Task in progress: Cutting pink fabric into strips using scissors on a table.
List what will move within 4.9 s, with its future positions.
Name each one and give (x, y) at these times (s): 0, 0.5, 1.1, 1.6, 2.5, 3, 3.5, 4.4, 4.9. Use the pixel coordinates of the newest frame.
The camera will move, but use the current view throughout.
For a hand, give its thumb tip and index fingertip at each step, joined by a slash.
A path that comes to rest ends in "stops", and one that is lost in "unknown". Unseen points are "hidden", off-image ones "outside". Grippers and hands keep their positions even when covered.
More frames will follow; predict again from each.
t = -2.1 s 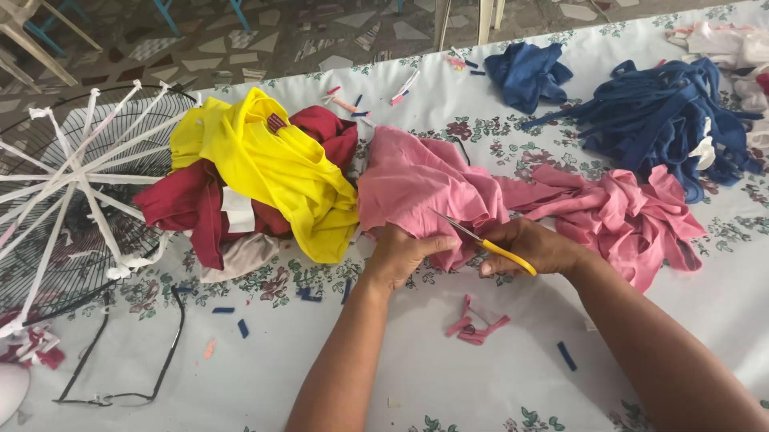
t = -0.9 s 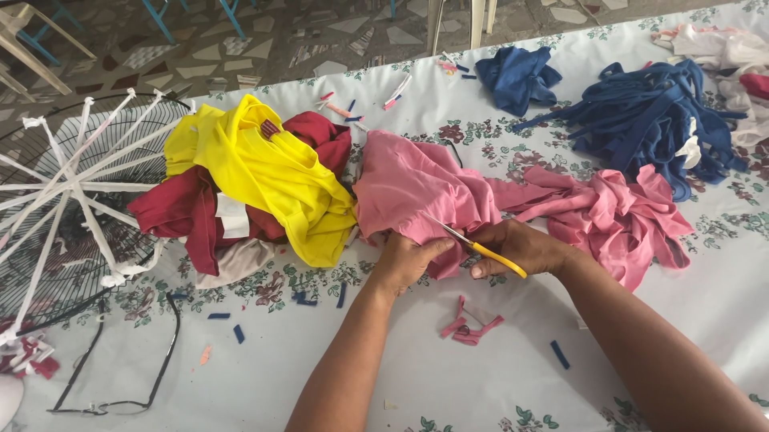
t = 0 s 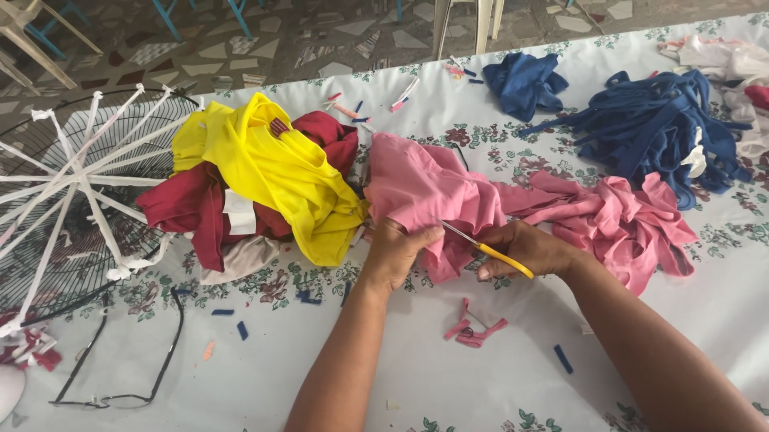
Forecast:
yellow-handled scissors: (482, 246) (480, 247) (484, 245) (478, 179) (484, 167) (503, 156) (443, 166) (473, 233) (459, 261)
pink fabric piece: (430, 196) (431, 197) (432, 201) (451, 214) (422, 181) (434, 188) (428, 207) (440, 189) (440, 186)
left hand: (444, 233)/(438, 217) (459, 241)/(450, 222) (414, 203)/(416, 211) (475, 294)/(461, 287) (446, 246)/(430, 241) (445, 270)/(412, 244) (445, 296)/(436, 273) (418, 220)/(422, 215) (417, 218)/(386, 182)
right hand: (483, 276)/(469, 256) (479, 279)/(464, 253) (483, 275)/(473, 257) (466, 201)/(470, 151) (463, 179)/(483, 141) (499, 162)/(500, 149) (451, 181)/(448, 158) (452, 258)/(459, 241) (445, 281)/(447, 283)

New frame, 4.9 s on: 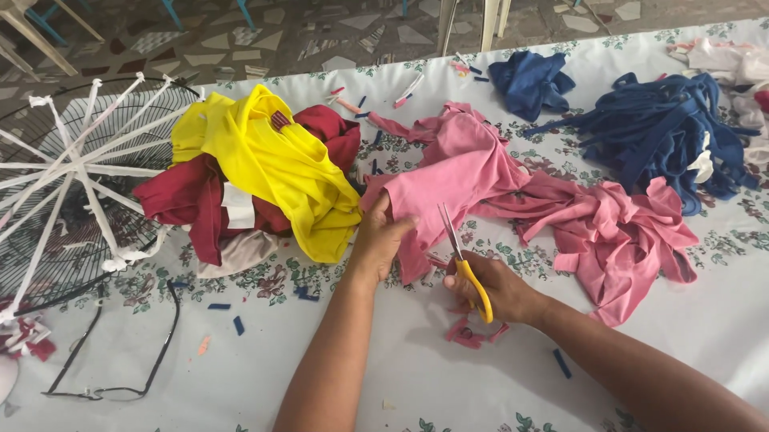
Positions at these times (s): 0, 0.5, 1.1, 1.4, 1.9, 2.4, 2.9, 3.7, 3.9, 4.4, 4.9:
left hand: (420, 219)/(390, 180) (398, 201)/(386, 174) (424, 206)/(403, 172) (429, 208)/(406, 171) (430, 226)/(400, 182) (446, 224)/(423, 217) (426, 212)/(406, 222) (442, 232)/(415, 247) (444, 229)/(424, 240) (433, 220)/(420, 211) (448, 223)/(434, 223)
right hand: (448, 283)/(449, 284) (443, 296)/(453, 300) (444, 283)/(449, 287) (443, 280)/(449, 284) (446, 281)/(449, 287) (450, 274)/(454, 280) stops

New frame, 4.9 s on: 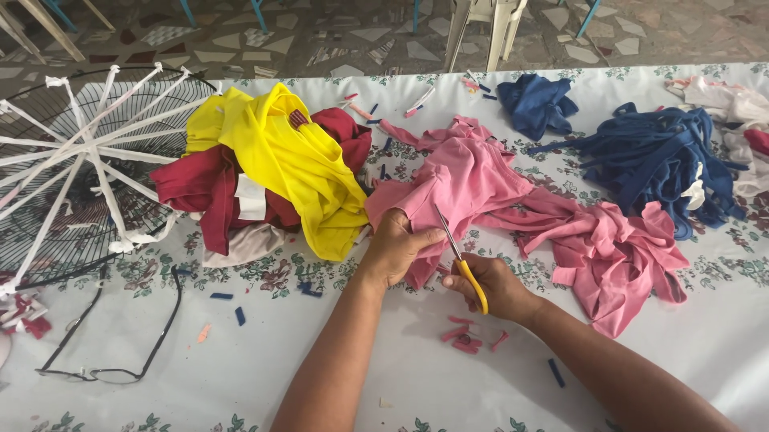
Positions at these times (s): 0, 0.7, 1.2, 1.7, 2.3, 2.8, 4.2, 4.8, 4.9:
left hand: (454, 227)/(441, 226) (445, 248)/(437, 240) (436, 230)/(428, 233) (448, 219)/(427, 234) (445, 230)/(422, 225) (451, 213)/(424, 211) (460, 240)/(440, 217) (453, 229)/(439, 212) (458, 241)/(446, 221)

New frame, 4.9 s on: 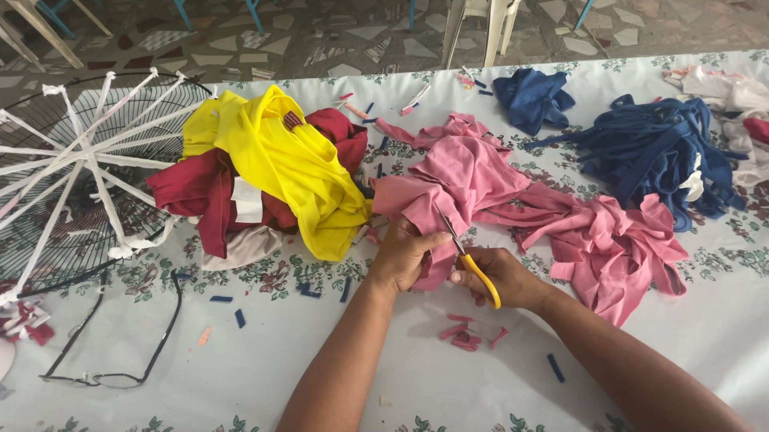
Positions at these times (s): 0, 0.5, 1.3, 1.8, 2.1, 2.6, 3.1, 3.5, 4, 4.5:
yellow-handled scissors: (465, 256) (465, 265) (501, 169) (517, 192) (492, 176) (532, 142) (463, 201) (476, 183) (521, 158) (473, 215)
pink fabric piece: (452, 186) (448, 193) (456, 218) (453, 215) (452, 219) (483, 213) (448, 232) (453, 236) (457, 223) (436, 225)
left hand: (456, 239)/(444, 220) (406, 210)/(400, 207) (452, 210)/(464, 211) (412, 238)/(387, 186) (422, 245)/(409, 184) (460, 238)/(462, 227) (421, 214)/(430, 215) (455, 248)/(453, 232) (422, 217)/(428, 216) (397, 203)/(394, 194)
right hand: (454, 279)/(459, 284) (456, 291)/(470, 294) (474, 169)/(487, 154) (527, 198)/(531, 179) (473, 188)/(488, 152) (516, 155)/(526, 139) (458, 206)/(463, 184) (466, 181)/(467, 160) (476, 179)/(488, 142) (450, 235)/(471, 180)

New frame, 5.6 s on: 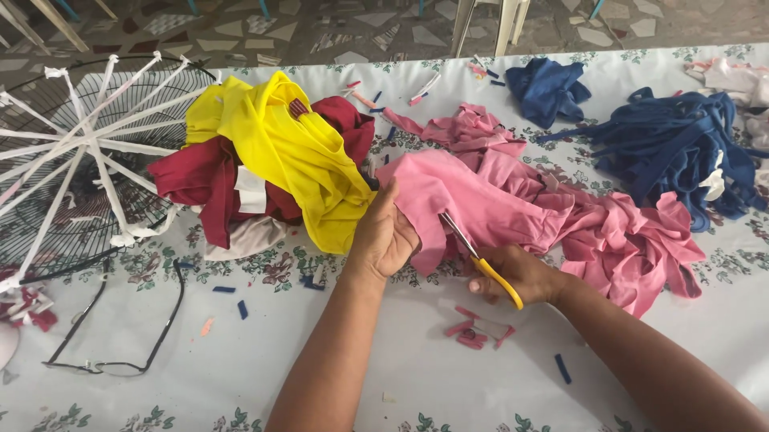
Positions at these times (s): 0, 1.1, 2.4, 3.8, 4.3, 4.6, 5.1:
pink fabric piece: (463, 204) (475, 203) (476, 208) (476, 208) (479, 204) (479, 204) (476, 210)
left hand: (392, 183)/(403, 177) (409, 174)/(428, 167) (424, 185)/(412, 202) (454, 228)/(433, 187) (466, 237)/(447, 192) (465, 236)/(447, 189) (446, 208)/(433, 196)
right hand: (471, 288)/(477, 284) (457, 280)/(466, 283) (453, 278)/(470, 289) (452, 285)/(462, 282) (454, 280)/(454, 264) (452, 277)/(460, 274) (454, 278)/(464, 278)

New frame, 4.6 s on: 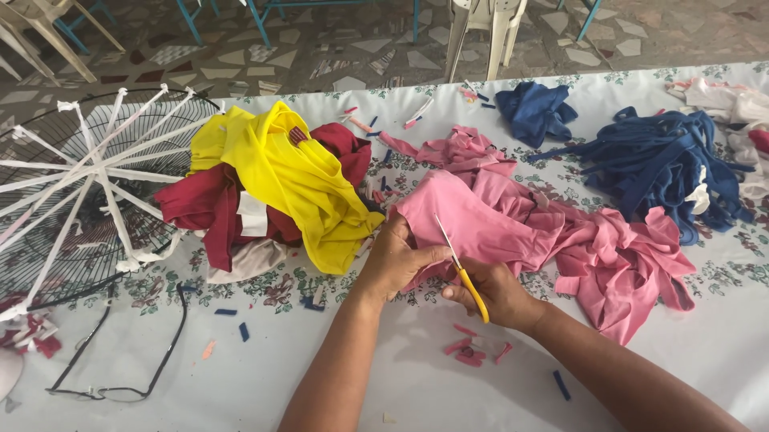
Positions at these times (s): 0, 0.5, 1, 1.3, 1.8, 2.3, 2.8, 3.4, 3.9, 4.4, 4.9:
left hand: (455, 254)/(437, 209) (437, 228)/(424, 216) (397, 197)/(400, 233) (414, 204)/(412, 227) (410, 212)/(413, 232) (411, 213)/(399, 214) (426, 245)/(412, 217) (437, 246)/(423, 223) (430, 229)/(414, 197) (437, 245)/(426, 201) (432, 226)/(418, 211)

